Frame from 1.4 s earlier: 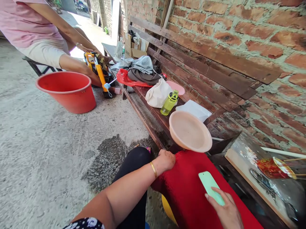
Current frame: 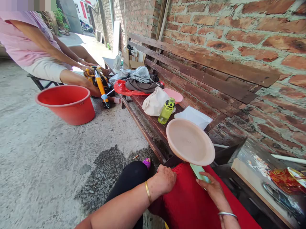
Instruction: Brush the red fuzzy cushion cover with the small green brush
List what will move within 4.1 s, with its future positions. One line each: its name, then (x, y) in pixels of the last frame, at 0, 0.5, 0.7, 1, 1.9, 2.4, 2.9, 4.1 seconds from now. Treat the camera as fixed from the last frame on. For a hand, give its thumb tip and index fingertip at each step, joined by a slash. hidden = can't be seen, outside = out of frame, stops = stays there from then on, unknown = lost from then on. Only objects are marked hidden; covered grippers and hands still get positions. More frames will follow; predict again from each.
small mint-green brush: (200, 172) (204, 172) (208, 179) (217, 175) outside outside hidden outside
left hand: (172, 181)/(171, 179) (174, 184)/(172, 179) (174, 185)/(172, 178) (173, 185)/(171, 178) (174, 180)/(172, 176) (176, 177)/(171, 170) (179, 186)/(173, 175) (179, 189)/(174, 176)
right hand: (199, 179)/(199, 175) (202, 175)/(202, 172) (208, 185)/(208, 181) (214, 177)/(214, 175) unknown

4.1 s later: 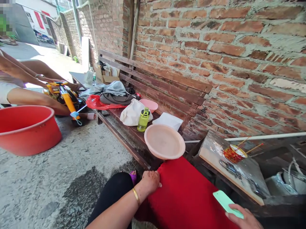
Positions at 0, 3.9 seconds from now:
small mint-green brush: (228, 204) (228, 228)
right hand: (230, 211)/(229, 208) outside

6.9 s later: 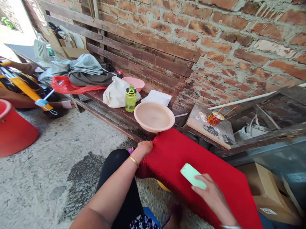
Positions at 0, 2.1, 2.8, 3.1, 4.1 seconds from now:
small mint-green brush: (193, 177) outside outside outside hidden
right hand: (196, 187)/(194, 180) outside outside outside unknown

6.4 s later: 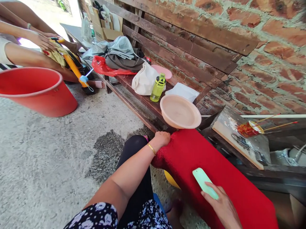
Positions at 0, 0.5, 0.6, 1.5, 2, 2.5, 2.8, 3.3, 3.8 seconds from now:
small mint-green brush: (205, 183) (200, 171) (199, 168) (193, 159) (191, 154) (209, 168) (221, 176) (226, 180) (230, 205)

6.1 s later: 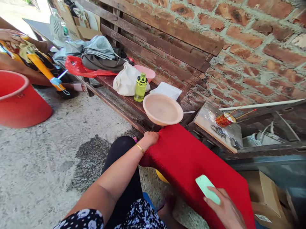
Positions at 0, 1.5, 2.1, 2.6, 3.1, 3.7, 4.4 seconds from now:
small mint-green brush: (208, 190) hidden (195, 152) (186, 139) (222, 162) (185, 132) hidden
left hand: (157, 138)/(157, 137) (158, 138)/(158, 137) (165, 147)/(165, 147) (170, 153)/(170, 153) (161, 141)/(159, 134) (157, 142)/(158, 135) (158, 142)/(158, 136)

